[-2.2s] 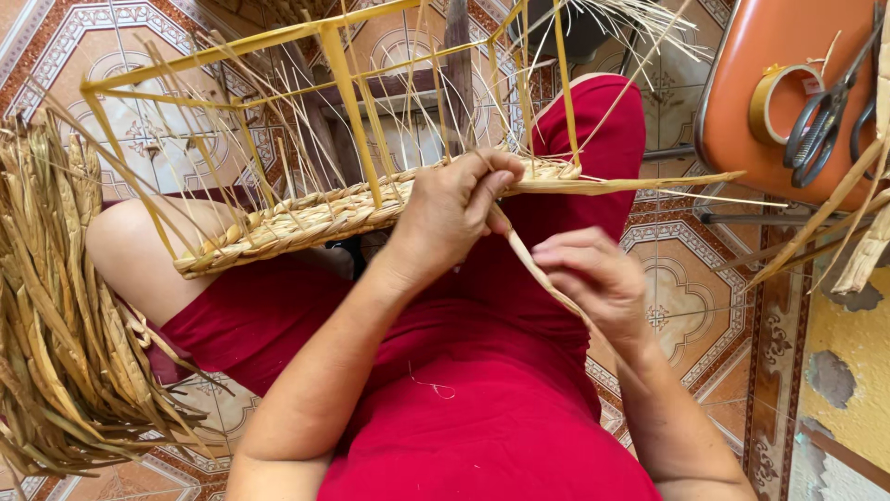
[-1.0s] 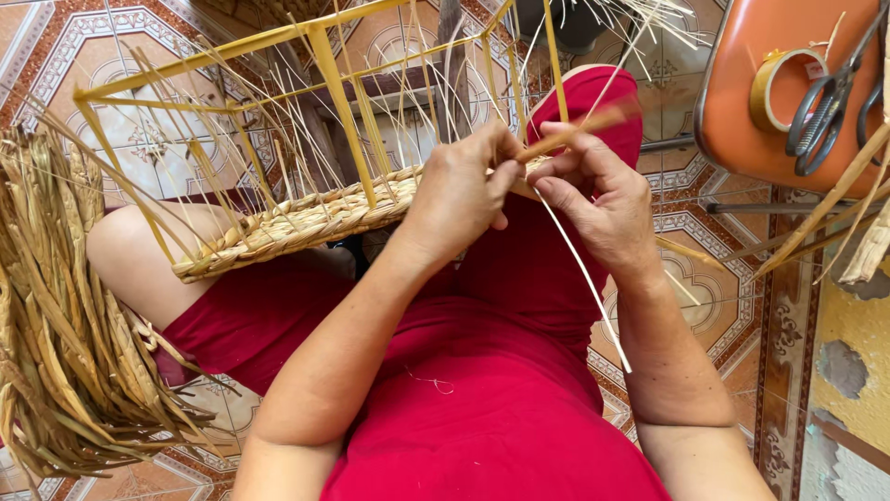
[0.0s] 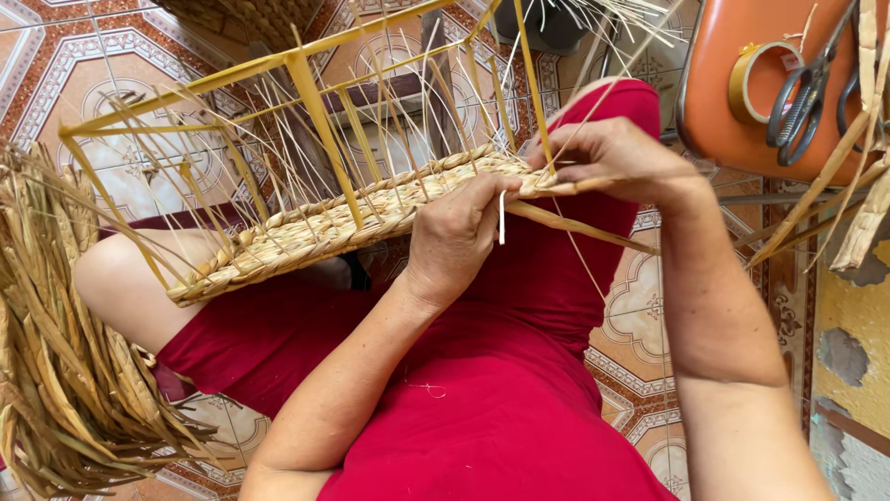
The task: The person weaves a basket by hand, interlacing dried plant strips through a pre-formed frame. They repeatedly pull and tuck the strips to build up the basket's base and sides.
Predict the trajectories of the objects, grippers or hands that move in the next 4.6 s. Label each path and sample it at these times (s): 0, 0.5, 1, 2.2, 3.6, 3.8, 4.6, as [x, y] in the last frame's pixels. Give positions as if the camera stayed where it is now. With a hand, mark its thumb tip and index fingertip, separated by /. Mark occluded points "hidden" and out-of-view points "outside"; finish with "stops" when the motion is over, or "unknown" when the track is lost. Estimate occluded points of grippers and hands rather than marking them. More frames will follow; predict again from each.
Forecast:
woven basket with yellow wire frame: [341, 167] [348, 164] [319, 156] [264, 219] stops
long dried plant strip: hidden hidden hidden hidden [105, 361] [285, 356] hidden
tapered dried plant strip: [577, 227] [572, 238] [550, 216] [512, 259] stops
left hand: [504, 190]/[510, 180] [514, 210]/[517, 198] [507, 179]/[504, 175] [104, 314]/[85, 318] [164, 383]/[164, 380] [255, 404]/[252, 395] [214, 354]/[218, 341]
right hand: [539, 176]/[519, 158] [546, 55]/[543, 59] outside [672, 191]/[650, 190] [375, 324]/[343, 282] [318, 312]/[294, 280] [726, 242]/[726, 222]

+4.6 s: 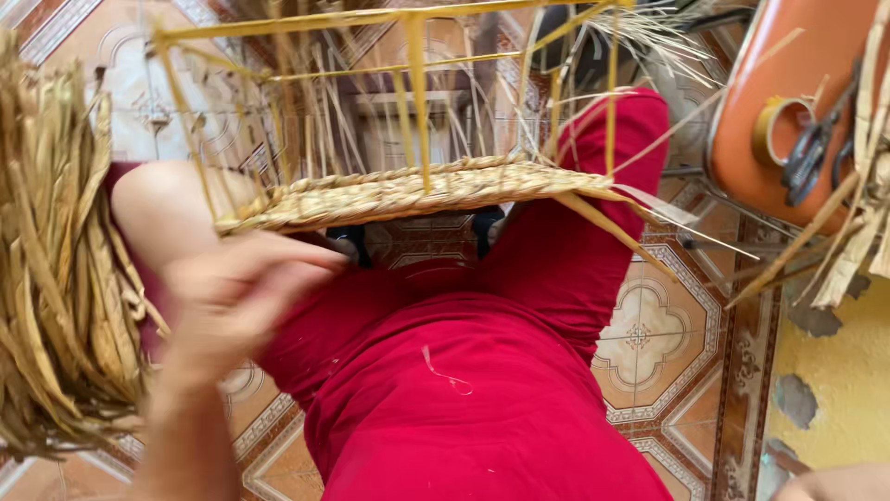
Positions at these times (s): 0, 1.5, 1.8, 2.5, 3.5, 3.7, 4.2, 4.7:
woven basket with yellow wire frame: [410, 139] [468, 139] [467, 133] [457, 132] [459, 131] [461, 132] [465, 137] [455, 128]
long dried plant strip: hidden [763, 235] [743, 221] hidden [668, 224] outside [609, 162] [642, 74]
tapered dried plant strip: [612, 230] [631, 227] [646, 236] [762, 157] [736, 192] [750, 214] [785, 270] [660, 237]
left hand: [299, 275]/[308, 264] [610, 192]/[603, 185] [617, 194]/[613, 178] [619, 184]/[616, 182] [634, 183]/[636, 166] [655, 200]/[645, 186] [648, 207]/[635, 200] [634, 179]/[616, 179]
right hand: [824, 288]/[829, 268] [638, 214]/[653, 208] [648, 243]/[659, 229] [656, 217]/[659, 190] [675, 236]/[674, 211] [718, 197]/[716, 183] [637, 161]/[652, 131] [653, 147]/[637, 110]

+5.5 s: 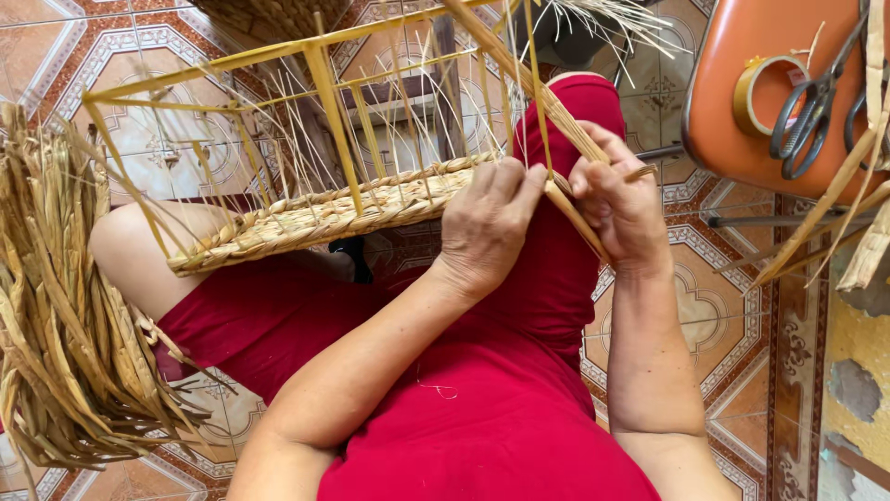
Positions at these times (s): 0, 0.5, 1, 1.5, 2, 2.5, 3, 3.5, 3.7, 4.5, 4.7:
woven basket with yellow wire frame: [348, 153] [351, 148] [357, 150] [349, 158] [306, 145] [365, 163] [364, 173] [359, 177] [339, 191] [353, 195] [341, 197]
long dried plant strip: [542, 97] [595, 110] [663, 184] [736, 157] [600, 87] [397, 406] [419, 404] [389, 444] [346, 457] [304, 471] [302, 470]
tapered dried plant strip: [577, 223] [589, 220] [623, 235] [593, 149] [547, 13] [374, 193] [395, 249] [360, 358] [321, 311] [264, 252] [281, 245]
left hand: [528, 195]/[537, 162] [531, 184]/[548, 159] [545, 161]/[552, 151] [566, 165]/[549, 150] [470, 34]/[461, 25] [235, 249]/[219, 228] [271, 292]/[251, 273] [263, 298]/[258, 290] [261, 288]/[263, 279] [261, 297]/[270, 285] [265, 300]/[271, 286]
right hand: [595, 164]/[585, 141] [656, 178]/[650, 176] [688, 214]/[677, 215] [573, 160]/[572, 151] [581, 193]/[570, 166] [561, 172]/[498, 143] [538, 192]/[510, 172] [554, 175]/[550, 130] [510, 305]/[508, 265] [332, 323]/[300, 328] [354, 309]/[339, 309]

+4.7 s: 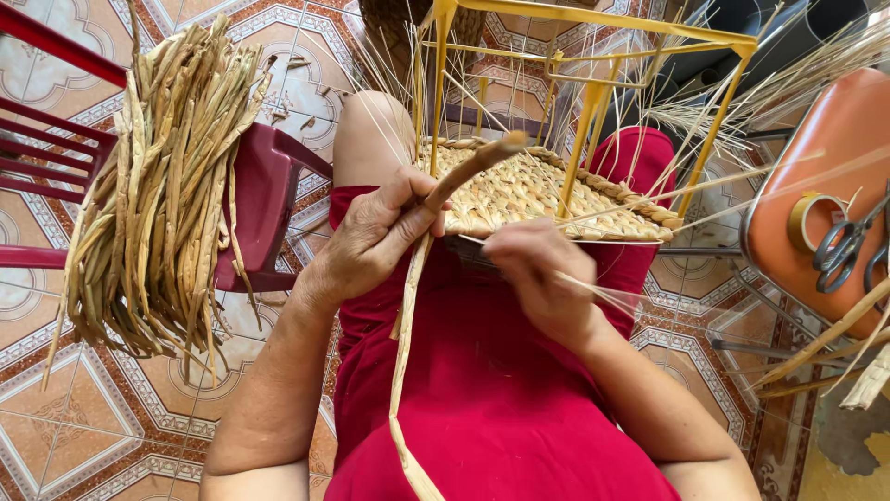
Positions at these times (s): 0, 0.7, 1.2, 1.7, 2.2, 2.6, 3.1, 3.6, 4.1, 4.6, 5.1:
long dried plant strip: [399, 369] [467, 368] [452, 352] [450, 339] [456, 344] [447, 348] [583, 353] [543, 367] [641, 348] [614, 361] [554, 372]
tapered dried plant strip: [473, 167] [526, 230] [503, 248] [556, 265] [560, 266] [557, 266] [597, 238] [574, 285] [527, 309] [478, 335] [506, 323]
left hand: [434, 207]/[443, 198] [472, 216]/[476, 197] [460, 207]/[468, 195] [459, 210]/[466, 198] [461, 212]/[468, 200] [454, 204]/[460, 185] [456, 203]/[454, 194] [456, 199]/[464, 193] [467, 224]/[479, 211] [469, 220]/[473, 204] [473, 236]/[490, 210]
right hand: [499, 247]/[493, 239] [530, 182]/[547, 144] [544, 270]/[547, 254] [587, 213]/[592, 206] [606, 136]/[617, 127] [682, 231]/[722, 187] [516, 281]/[500, 262] [465, 303]/[496, 242] [509, 261]/[501, 243] [538, 237]/[546, 219] [525, 219]/[534, 205]

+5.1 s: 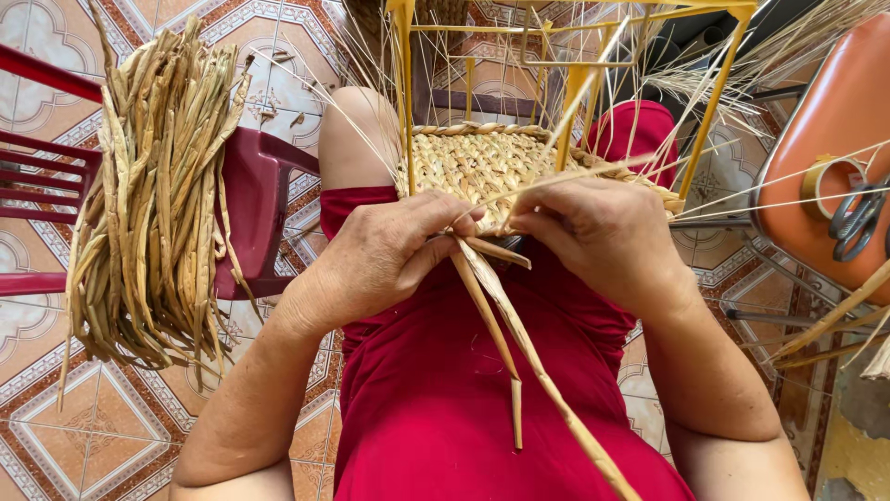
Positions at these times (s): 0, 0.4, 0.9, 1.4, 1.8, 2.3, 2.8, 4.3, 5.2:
long dried plant strip: [549, 383] [550, 379] [568, 374] [612, 356] [664, 323] [688, 231] [655, 293] [537, 324] hidden
tapered dried plant strip: [496, 334] [544, 310] [534, 295] [524, 281] [516, 269] [487, 254] hidden [567, 165] [572, 233]
left hand: [457, 244]/[471, 216] [463, 242]/[473, 225] [457, 236]/[461, 218] [457, 233]/[455, 212] [471, 218]/[472, 212] [476, 218]/[473, 208] [473, 219]/[476, 208] [476, 213]/[469, 202] [500, 219]/[490, 208]
right hand: [510, 221]/[519, 206] [539, 236]/[563, 200] [505, 263]/[493, 234] [535, 229]/[536, 221] [546, 272]/[511, 251] [526, 259]/[510, 225] [515, 254]/[523, 232] [514, 247]/[508, 229] [506, 281]/[527, 247]

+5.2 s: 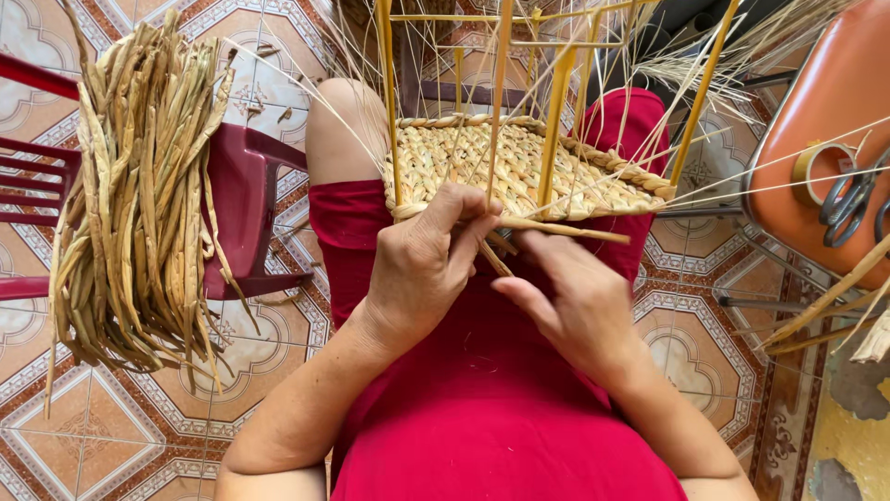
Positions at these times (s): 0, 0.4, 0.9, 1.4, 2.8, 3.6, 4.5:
long dried plant strip: hidden hidden [696, 247] [671, 213] [596, 223] [554, 232] [550, 229]
tapered dried plant strip: [563, 230] [718, 273] [543, 286] [528, 275] [533, 260] hidden [563, 209]
left hand: [490, 217]/[479, 207] [508, 229]/[502, 205] [497, 225]/[494, 209] [493, 227]/[495, 207] [517, 201]/[516, 189] [529, 202]/[519, 200] [511, 244]/[511, 199]
right hand: [498, 280]/[519, 245] [554, 239]/[560, 217] [553, 215]/[554, 201] [558, 246]/[585, 215] [547, 278]/[561, 261] [567, 190]/[593, 114] [594, 232]/[601, 214]

